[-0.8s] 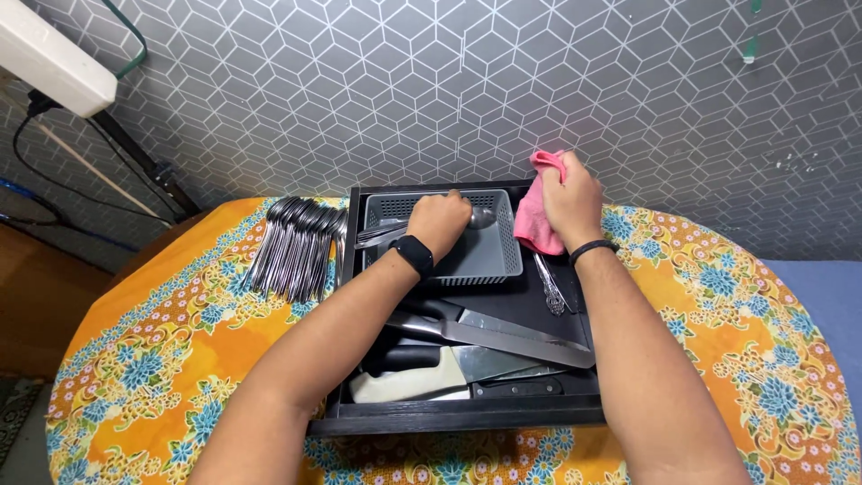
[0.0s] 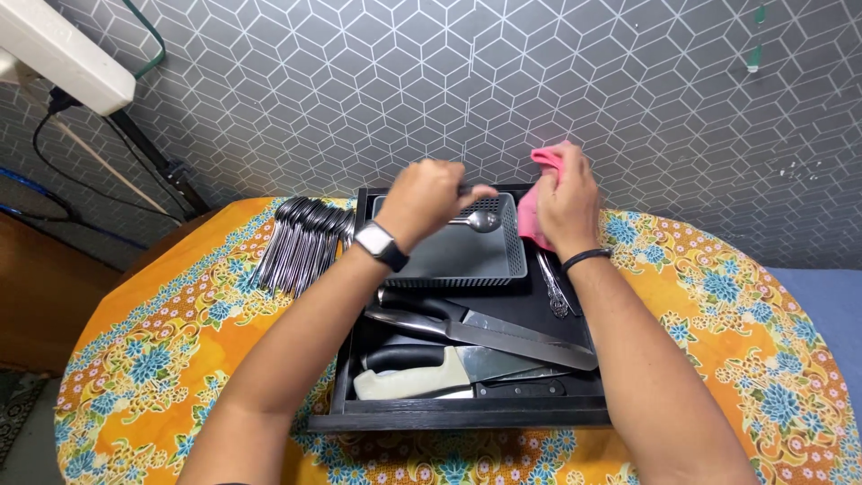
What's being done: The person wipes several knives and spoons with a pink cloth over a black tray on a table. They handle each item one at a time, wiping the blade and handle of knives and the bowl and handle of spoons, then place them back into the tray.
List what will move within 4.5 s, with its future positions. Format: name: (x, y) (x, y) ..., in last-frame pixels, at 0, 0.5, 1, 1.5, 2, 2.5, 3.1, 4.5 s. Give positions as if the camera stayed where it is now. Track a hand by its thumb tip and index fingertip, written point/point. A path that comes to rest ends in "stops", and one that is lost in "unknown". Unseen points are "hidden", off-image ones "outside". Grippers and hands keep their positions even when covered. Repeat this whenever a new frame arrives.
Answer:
pink cloth: (536, 205) (418, 231) (458, 310) (460, 305) (464, 305) (453, 293) (452, 288) (464, 318)
bunch of metal spoons: (428, 206) (391, 227) (399, 228) (408, 224) (410, 230) (402, 243) (402, 239) (420, 241)
left hand: (486, 195)/(452, 189) (408, 165)/(410, 184) (399, 152)/(405, 179) (402, 160)/(423, 164) (386, 153)/(416, 171) (406, 162)/(416, 190) (385, 159)/(406, 187) (410, 172)/(421, 192)
right hand: (552, 175)/(547, 156) (393, 266)/(401, 227) (394, 250)/(416, 258) (398, 230)/(415, 256) (404, 237)/(420, 265) (403, 253)/(424, 255) (404, 256)/(421, 245) (411, 264)/(418, 267)

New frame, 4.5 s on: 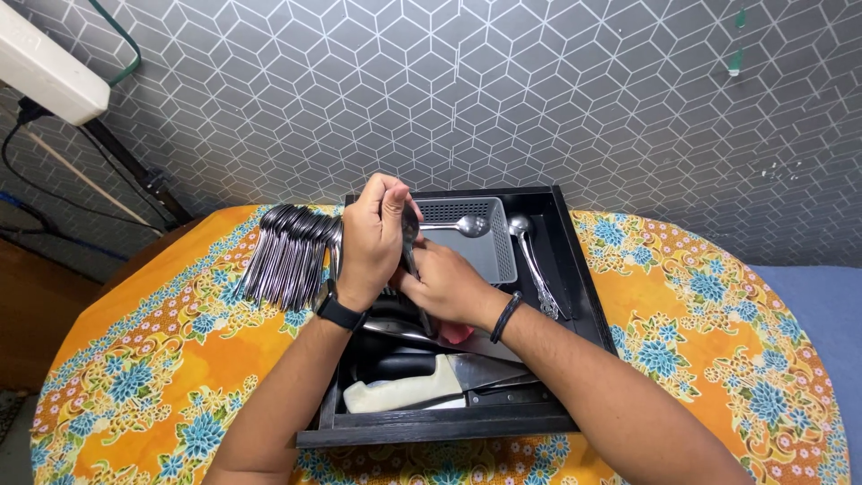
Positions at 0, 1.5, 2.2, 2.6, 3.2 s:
pink cloth: (455, 327) (448, 230) (430, 206) (430, 213) (444, 203)
bunch of metal spoons: (409, 251) (344, 234) (376, 253) (377, 263) (386, 267)
left hand: (399, 182)/(410, 202) (350, 158)/(358, 172) (400, 214)/(403, 202) (419, 223)/(408, 222) (425, 210)/(418, 223)
right hand: (401, 274)/(409, 277) (472, 180)/(474, 185) (437, 212)/(439, 214) (424, 216)/(424, 222) (438, 198)/(444, 200)

